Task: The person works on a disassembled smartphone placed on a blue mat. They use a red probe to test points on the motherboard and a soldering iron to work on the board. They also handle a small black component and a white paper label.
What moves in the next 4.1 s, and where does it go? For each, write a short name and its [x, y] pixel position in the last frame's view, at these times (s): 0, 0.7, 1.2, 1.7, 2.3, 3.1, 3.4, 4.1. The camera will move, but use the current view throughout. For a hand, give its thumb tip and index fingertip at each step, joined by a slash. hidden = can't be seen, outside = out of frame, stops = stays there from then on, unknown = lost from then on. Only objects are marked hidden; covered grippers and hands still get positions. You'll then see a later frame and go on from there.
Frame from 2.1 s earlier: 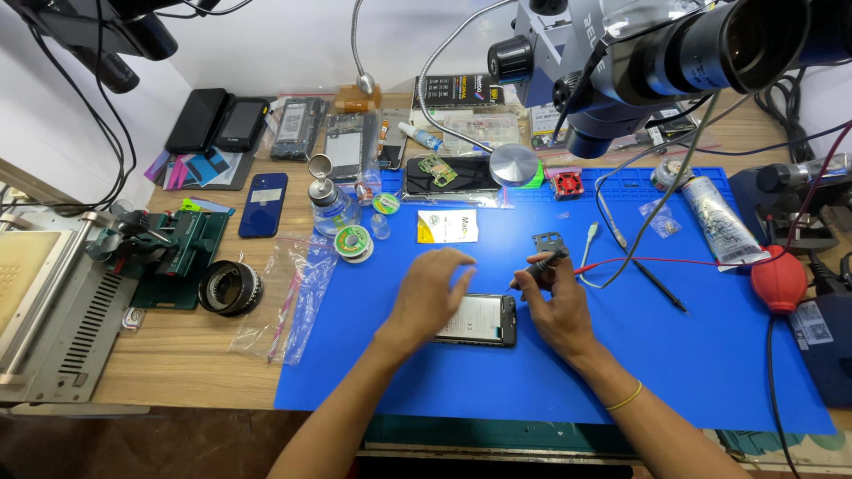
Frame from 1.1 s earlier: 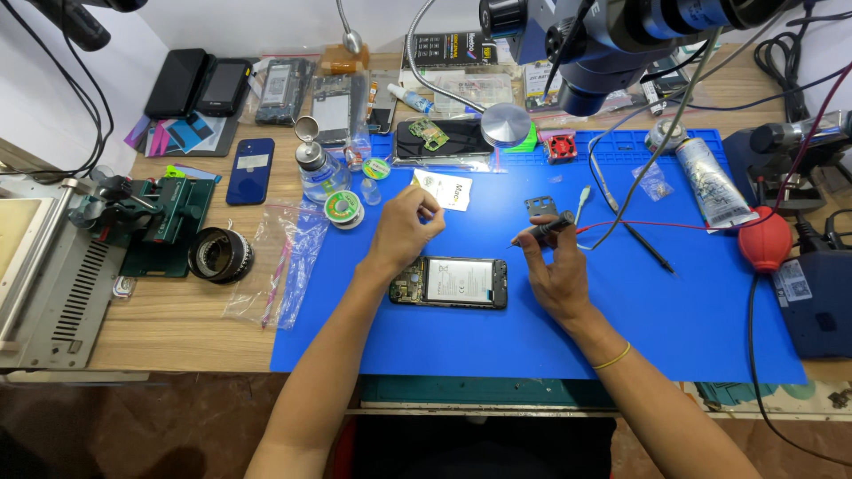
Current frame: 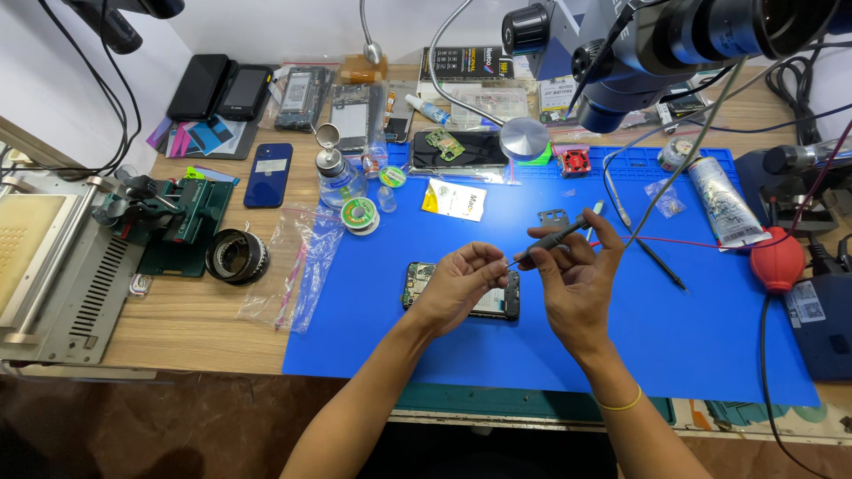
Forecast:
dark gray precision screwdriver: [555, 238] [526, 246] [529, 250] [524, 253] [524, 256] [526, 256] [529, 254] [543, 248]
left hand: [501, 265]/[500, 255] [503, 271]/[516, 248] [507, 284]/[510, 254] [508, 284]/[504, 270] [455, 219]/[455, 216] [473, 227]/[467, 226] [488, 239]/[481, 224] [491, 255]/[491, 249]
right hand: [536, 251]/[589, 209] [520, 257]/[529, 220] [520, 261]/[534, 225] [522, 259]/[523, 233] [528, 255]/[526, 233] [520, 266]/[530, 238] [527, 264]/[541, 228] [528, 263]/[581, 231]

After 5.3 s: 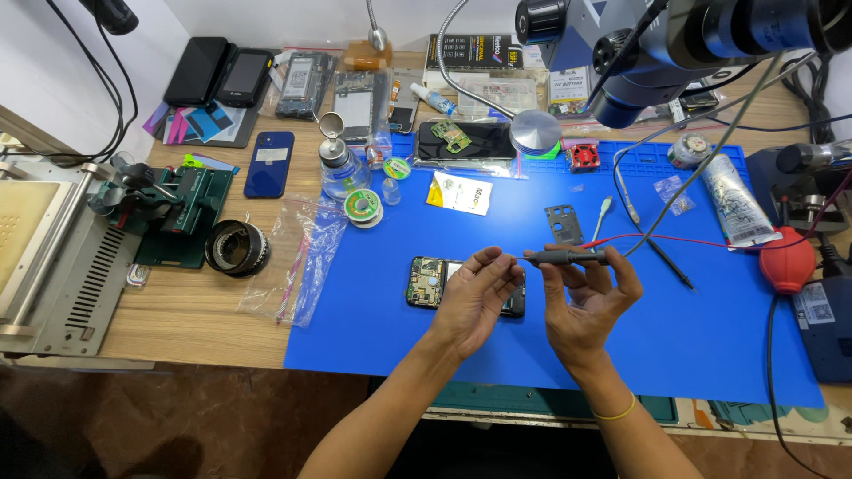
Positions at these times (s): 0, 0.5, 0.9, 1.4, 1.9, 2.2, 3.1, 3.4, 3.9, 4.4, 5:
dark gray precision screwdriver: [566, 257] [568, 257] [550, 290] [541, 292] [537, 298] [530, 300] [528, 301] [532, 299] [560, 275] stops
left hand: [503, 258]/[499, 252] [517, 281]/[511, 252] [499, 308]/[512, 307] [499, 312]/[515, 307] [499, 313]/[512, 308] [499, 314]/[512, 309] [499, 315]/[515, 307] [498, 313]/[511, 308] [464, 209]/[462, 207] [466, 203]/[462, 207] [473, 205]/[466, 209]
right hand: [544, 267]/[611, 248] [551, 273]/[610, 239] [544, 304]/[572, 264] [538, 306]/[555, 273] [542, 310]/[542, 285] [536, 310]/[534, 288] [529, 310]/[533, 289] [537, 312]/[539, 286] [560, 281]/[573, 260] stops

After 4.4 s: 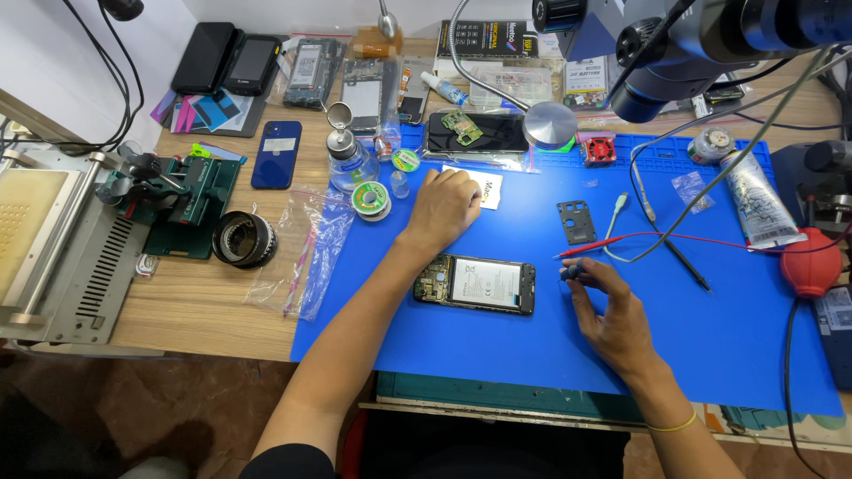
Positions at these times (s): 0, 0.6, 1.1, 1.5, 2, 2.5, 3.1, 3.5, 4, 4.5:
dark gray precision screwdriver: [572, 271] [573, 274] [594, 251] [584, 238] [578, 243] [550, 268] [546, 279] [548, 282] [550, 279] [548, 274]
left hand: [476, 197]/[472, 201] [483, 199]/[476, 203] [512, 239]/[507, 220] [517, 247]/[517, 230] [526, 253]/[525, 234] [527, 289]/[542, 273] [519, 274]/[537, 263] [500, 242]/[511, 236] [474, 203]/[481, 197] [482, 198]/[481, 199]
right hand: [572, 280]/[586, 257] [571, 281]/[585, 258] [587, 264]/[637, 234] [573, 249]/[633, 220] [565, 254]/[623, 229] [550, 281]/[562, 245] [546, 288]/[553, 259] stops

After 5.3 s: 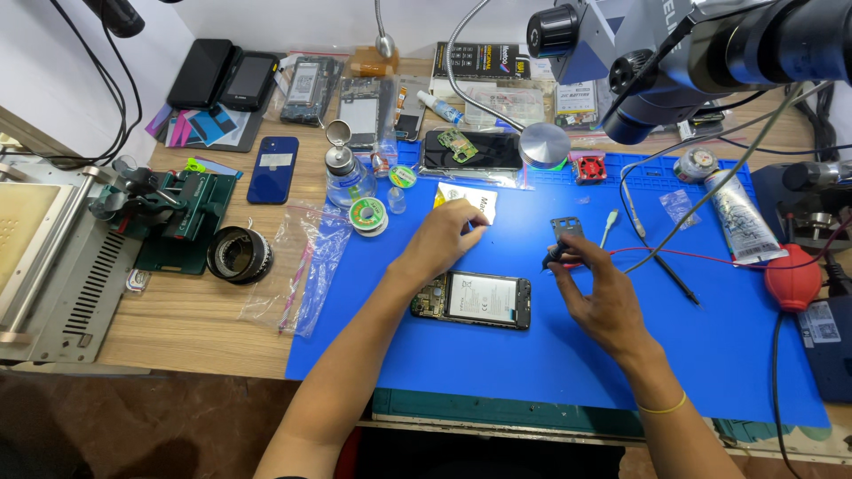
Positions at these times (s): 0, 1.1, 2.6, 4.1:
dark gray precision screwdriver: [555, 254] [573, 237] [566, 263] [543, 271]
left hand: [479, 228]/[486, 224] [517, 253]/[516, 233] [520, 293]/[528, 273] [514, 293]/[536, 273]
right hand: [556, 266]/[566, 234] [567, 249]/[621, 221] [561, 275]/[597, 247] [543, 288]/[562, 252]

